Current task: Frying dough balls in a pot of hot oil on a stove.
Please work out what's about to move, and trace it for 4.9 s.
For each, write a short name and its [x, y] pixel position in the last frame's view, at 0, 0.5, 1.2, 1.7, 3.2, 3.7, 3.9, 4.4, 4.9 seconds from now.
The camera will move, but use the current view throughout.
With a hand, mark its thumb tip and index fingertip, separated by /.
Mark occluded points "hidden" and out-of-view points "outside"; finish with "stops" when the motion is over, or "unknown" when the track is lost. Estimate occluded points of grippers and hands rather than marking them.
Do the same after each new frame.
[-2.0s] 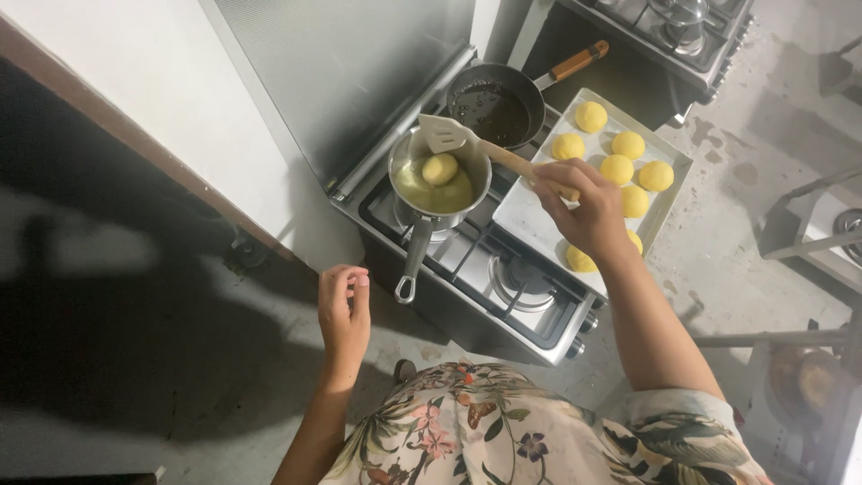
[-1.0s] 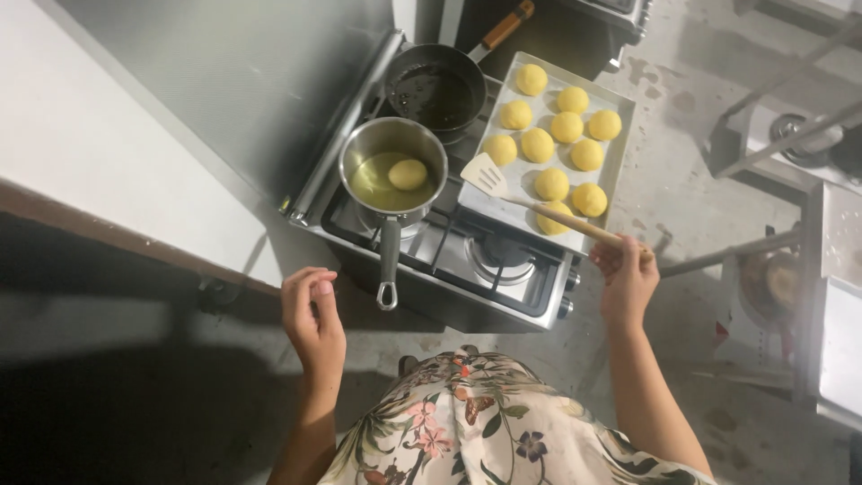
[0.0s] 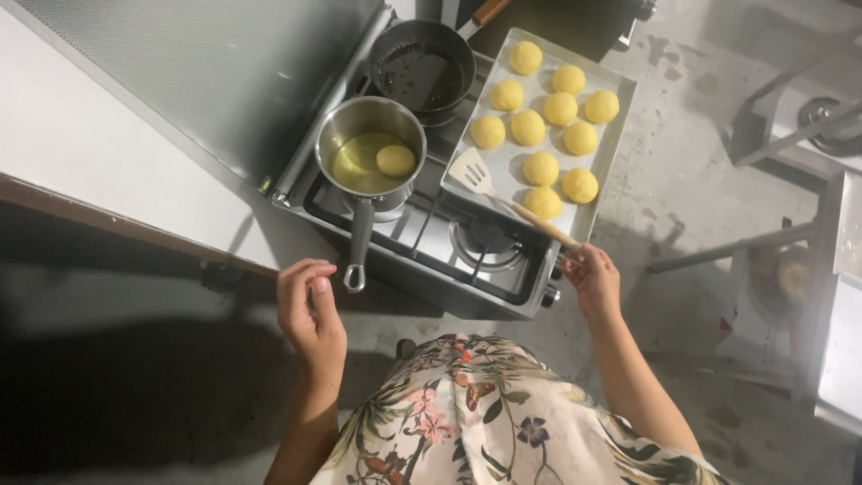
white slotted spatula with wooden handle: [521, 210] [494, 205] [638, 158] [696, 181] [686, 200] [682, 212] [669, 214] [591, 225] [590, 224]
yellow dough ball: [541, 203] [541, 203] [541, 203] [525, 190] [519, 206] [510, 216] [508, 210] [520, 199] [524, 198]
left hand: [319, 277]/[328, 270] [381, 272]/[387, 264] [523, 215]/[506, 197] [531, 183]/[494, 177] [527, 211]/[506, 192] [516, 218]/[504, 205] [513, 204]/[502, 195] [531, 196]/[513, 186] [528, 182]/[509, 171]
right hand: [589, 247]/[582, 246] [562, 235]/[555, 237] [730, 209]/[723, 215] [792, 232]/[783, 236] [796, 233]/[782, 237] [788, 243]/[773, 247] [774, 241]/[762, 246] [679, 237]/[667, 244] [678, 232]/[668, 242]

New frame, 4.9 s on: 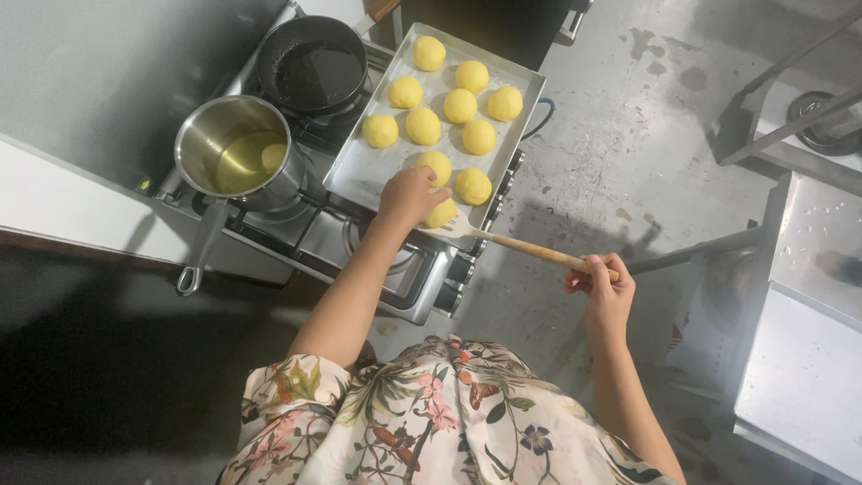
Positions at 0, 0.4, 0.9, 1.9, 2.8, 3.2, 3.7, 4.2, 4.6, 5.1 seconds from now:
white slotted spatula with wooden handle: [506, 241] [505, 217] [356, 120] [225, 122] [195, 105] [218, 95] [232, 92] [228, 82] [250, 92] [304, 88]
yellow dough ball: [439, 210] [426, 185] [268, 125] [231, 168] [211, 171] [208, 173] [208, 173] [208, 173] [208, 173] [237, 169]
left hand: [448, 193]/[432, 180] [408, 188]/[393, 180] [285, 313]/[279, 304] [210, 344]/[211, 337] [196, 343]/[200, 338] [197, 342]/[202, 336] [199, 341]/[205, 335] [203, 340]/[207, 333] stops
right hand: [595, 256]/[585, 266] [605, 231]/[595, 238] [454, 74]/[451, 89] [174, 76]/[194, 70] [135, 51]/[159, 45] [168, 42]/[188, 35] [199, 41]/[218, 34] [192, 15]/[221, 18] [229, 37]/[252, 39] [310, 27]/[325, 37]

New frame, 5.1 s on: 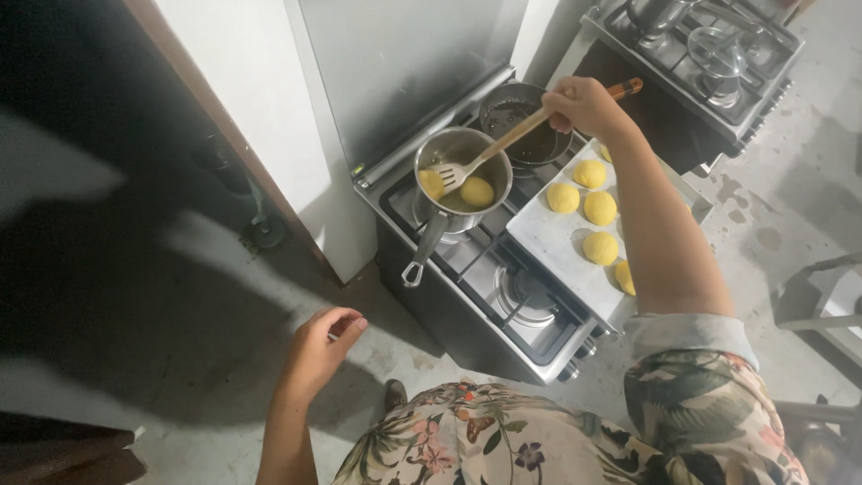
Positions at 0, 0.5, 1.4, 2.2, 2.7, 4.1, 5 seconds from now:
white slotted spatula with wooden handle: [509, 139] [519, 126] [554, 174] [513, 138] [491, 135] [498, 128] [505, 139]
left hand: [364, 324]/[358, 318] [367, 323]/[362, 318] [371, 318]/[366, 314] [357, 327]/[353, 324] [352, 332]/[349, 330] stops
right hand: [545, 98]/[548, 108] [569, 74]/[574, 82] [663, 169]/[643, 176] [548, 132]/[549, 117] [511, 118]/[512, 106] [504, 84]/[509, 86] [516, 121]/[521, 119]

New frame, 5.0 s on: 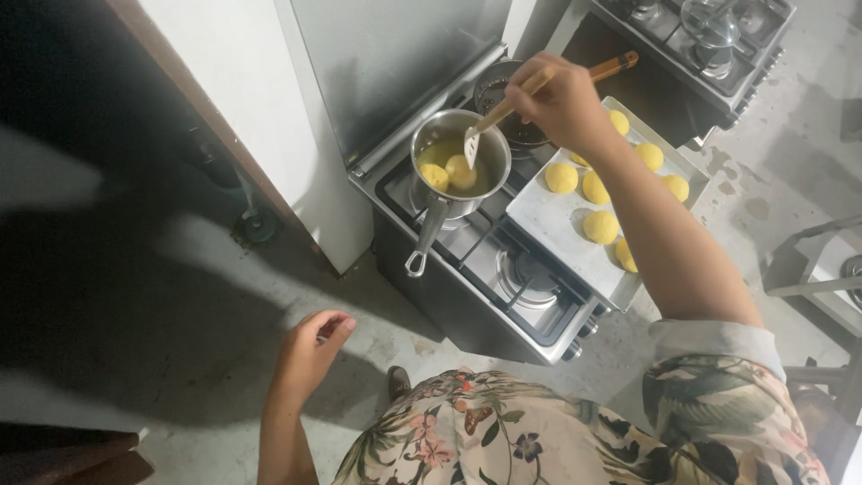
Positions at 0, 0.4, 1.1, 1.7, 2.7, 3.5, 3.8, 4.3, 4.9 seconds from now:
white slotted spatula with wooden handle: [498, 113] [492, 117] [493, 156] [542, 151] [609, 257] [597, 270] [596, 269] [598, 254] [598, 254]
yellow dough ball: [461, 172] [463, 167] [472, 170] [486, 173] stops
left hand: [351, 324]/[347, 319] [352, 322]/[348, 318] [351, 322]/[347, 317] [354, 320]/[350, 317] [383, 307]/[379, 305] [384, 312]/[379, 308] [393, 319]/[384, 314] [414, 241]/[398, 229] [415, 228]/[395, 237]
right hand: [509, 93]/[514, 91] [514, 102]/[519, 100] [515, 174]/[512, 164] [590, 168]/[592, 165] [668, 297]/[655, 297] [655, 305]/[645, 313] [648, 302]/[637, 308] [628, 323]/[612, 340] [619, 310]/[611, 326]

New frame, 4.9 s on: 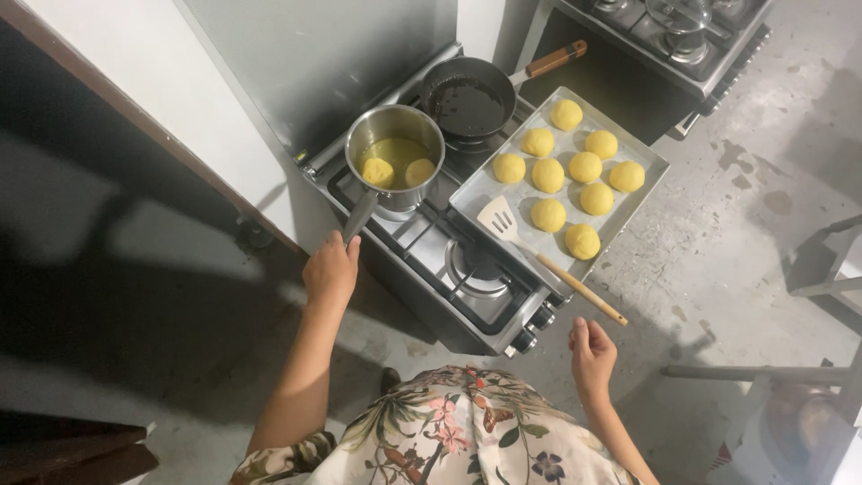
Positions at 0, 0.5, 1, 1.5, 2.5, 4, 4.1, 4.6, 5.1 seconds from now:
left hand: [357, 238]/[341, 247] [357, 249]/[343, 259] [359, 251]/[346, 262] [360, 256]/[347, 267] [361, 258]/[347, 269] [360, 257]/[346, 268] [359, 252]/[343, 261] [356, 232]/[340, 240] [360, 232]/[342, 238]
right hand: [581, 321]/[573, 339] [571, 311]/[564, 329] [567, 307]/[562, 328] [569, 303]/[563, 325] [566, 304]/[561, 327] [569, 304]/[562, 326] [569, 304]/[562, 326] [569, 304]/[562, 326] [602, 294]/[596, 313]

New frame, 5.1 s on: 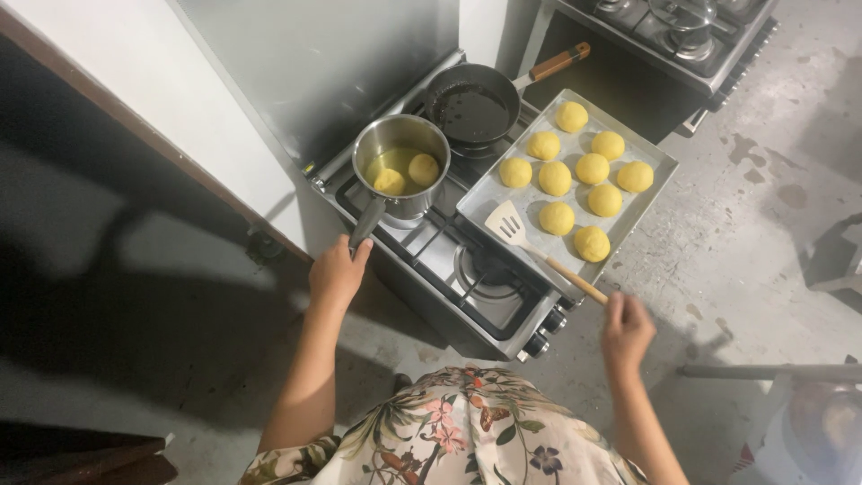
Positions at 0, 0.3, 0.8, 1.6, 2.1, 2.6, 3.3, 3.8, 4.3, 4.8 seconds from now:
white slotted spatula with wooden handle: [558, 267] [558, 267] [553, 269] [510, 174] [439, 151] [445, 147] [450, 135] [461, 126] [462, 135] [438, 134]
left hand: [368, 242]/[350, 248] [343, 239]/[323, 228] [313, 252]/[307, 249] [310, 268]/[305, 263] [269, 301]/[268, 294] [259, 310]/[260, 305] [265, 305]/[268, 300] stops
right hand: [613, 296]/[607, 315] [623, 293]/[642, 284] [596, 305]/[612, 303] [621, 194]/[609, 192] [467, 103]/[475, 121] [470, 96]/[478, 117] [485, 77]/[492, 98] [499, 71]/[507, 95] [502, 79]/[507, 100] [463, 106]/[467, 109]

